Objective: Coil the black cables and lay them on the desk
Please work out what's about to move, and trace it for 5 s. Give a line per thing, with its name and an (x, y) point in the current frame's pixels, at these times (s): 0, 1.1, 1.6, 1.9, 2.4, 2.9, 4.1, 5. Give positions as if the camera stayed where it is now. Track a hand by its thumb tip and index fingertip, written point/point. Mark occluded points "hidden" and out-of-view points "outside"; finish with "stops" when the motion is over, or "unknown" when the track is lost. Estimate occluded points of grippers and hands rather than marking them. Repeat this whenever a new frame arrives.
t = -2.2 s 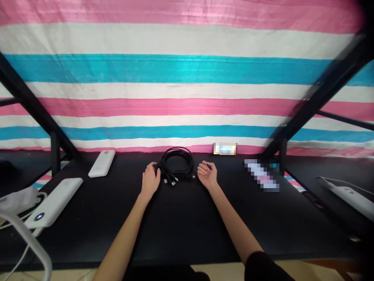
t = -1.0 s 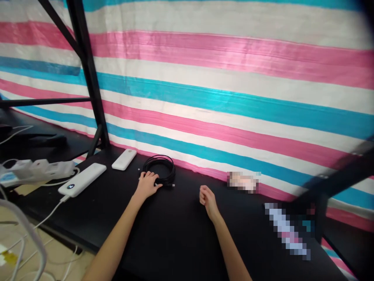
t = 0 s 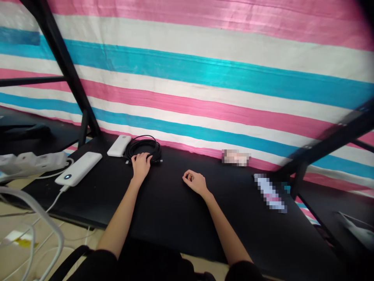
black cable: hidden (181, 179) (185, 187) (185, 188) (183, 191) (185, 191) (187, 180) (189, 181)
left hand: (150, 156)/(150, 155) (196, 198)/(193, 193) (177, 171)/(178, 164) (177, 172)/(179, 166) (175, 169)/(175, 171) stops
right hand: (185, 178)/(185, 178) (196, 165)/(193, 164) (193, 168)/(190, 168) (192, 169)/(189, 169) (188, 171)/(187, 172) (187, 171)/(192, 177) (194, 167)/(199, 173) (198, 164)/(194, 164)

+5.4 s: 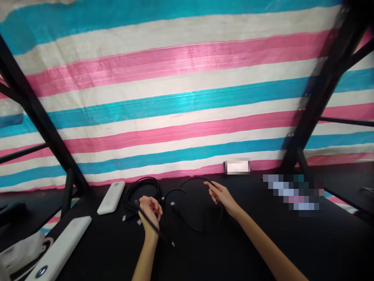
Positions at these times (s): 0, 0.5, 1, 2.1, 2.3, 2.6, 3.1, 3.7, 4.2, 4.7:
black cable: (188, 205) (197, 191) (196, 198) (193, 200) (194, 200) (198, 200) (203, 206) (201, 208) (200, 229) (195, 226)
left hand: (144, 196)/(154, 207) (142, 195)/(151, 206) (150, 196)/(161, 205) (169, 196)/(168, 198) (177, 205)/(172, 198) (184, 209)/(179, 196) (183, 211)/(182, 203) (182, 204)/(177, 195) (188, 212)/(187, 196) (181, 203)/(181, 200)
right hand: (208, 184)/(204, 183) (229, 174)/(226, 171) (223, 176)/(221, 175) (213, 180)/(203, 180) (213, 180)/(198, 183) (213, 180)/(200, 182) (210, 183)/(215, 177) (207, 194)/(208, 186) (199, 203)/(196, 198) (197, 200)/(202, 209)

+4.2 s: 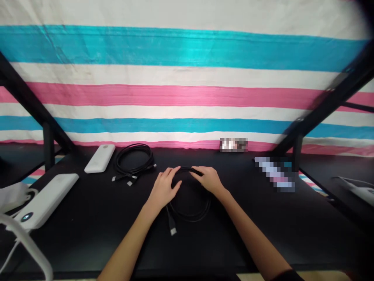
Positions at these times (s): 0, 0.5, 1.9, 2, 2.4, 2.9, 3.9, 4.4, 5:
black cable: (189, 194) (184, 193) (193, 155) (190, 157) (183, 168) (182, 191) (178, 177) (182, 168) (180, 165)
left hand: (180, 179)/(181, 165) (174, 171)/(174, 168) (176, 168)/(173, 168) (176, 167)/(176, 171) (170, 163)/(168, 174) (178, 171)/(167, 185) (160, 166)/(157, 176) (177, 172)/(177, 183) (178, 173)/(186, 183)
right hand: (191, 172)/(189, 168) (190, 170)/(194, 178) (211, 160)/(212, 163) (208, 161)/(211, 164) (196, 165)/(200, 167) (193, 165)/(187, 165) (190, 168)/(188, 171) (193, 168)/(192, 164) (194, 164)/(199, 154)

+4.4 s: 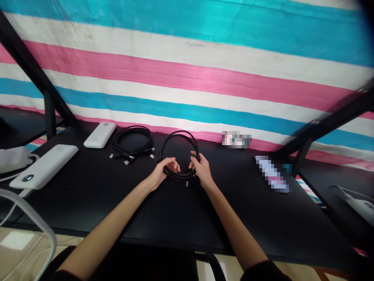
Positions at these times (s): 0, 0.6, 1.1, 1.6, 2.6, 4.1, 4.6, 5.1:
black cable: (179, 155) (178, 152) (182, 154) (179, 151) (179, 146) stops
left hand: (174, 157)/(172, 167) (175, 159)/(181, 169) (184, 172)/(183, 168) (180, 166)/(183, 162) (156, 144)/(154, 138) (155, 149)/(148, 143) (151, 144)/(146, 143) (141, 136)/(139, 135)
right hand: (191, 156)/(191, 153) (193, 153)/(199, 143) (204, 154)/(205, 145) (205, 156)/(202, 151) (203, 156)/(199, 153) (199, 157)/(193, 156) stops

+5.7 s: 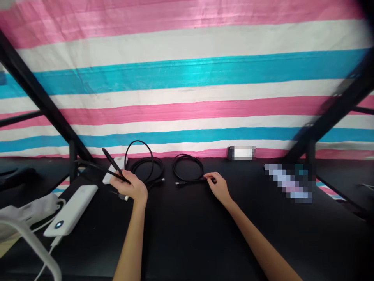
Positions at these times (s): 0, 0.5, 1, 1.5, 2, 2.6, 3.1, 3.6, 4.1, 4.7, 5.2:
black cable: (124, 168) (160, 211) (180, 220) (184, 195) (185, 190) (179, 203) (169, 239) (199, 228) (199, 228) (205, 235) (214, 228)
left hand: (125, 171)/(123, 170) (187, 189)/(191, 192) (224, 222)/(225, 232) (214, 200)/(219, 219) (212, 198)/(215, 211) (162, 256)/(164, 237) outside/(149, 265) (121, 269)/(146, 237) (187, 224)/(184, 210) (178, 224)/(174, 222) (161, 231)/(152, 247)
right hand: (209, 177)/(205, 177) (204, 176)/(198, 174) (193, 189)/(188, 181) (194, 183)/(193, 196) (198, 181)/(194, 188) (200, 180)/(196, 188) (211, 206)/(205, 209) (257, 217)/(246, 213) (251, 216)/(236, 208) (262, 212)/(252, 209) (277, 208)/(268, 197)

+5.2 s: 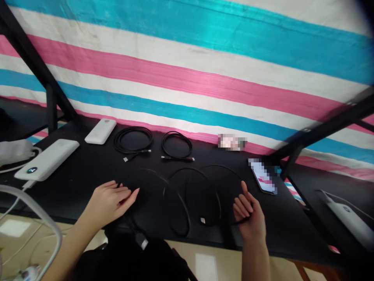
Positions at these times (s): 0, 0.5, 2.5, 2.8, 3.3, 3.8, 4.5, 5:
black cable: (187, 199) (188, 203) (182, 277) (190, 251) (186, 196) (184, 186) (171, 186) (167, 197)
left hand: (136, 193)/(126, 204) (108, 188)/(105, 201) (156, 214)/(141, 179) (151, 218)/(143, 242) unknown
right hand: (247, 193)/(243, 183) (260, 198)/(254, 185) outside outside (205, 195)/(201, 194) unknown

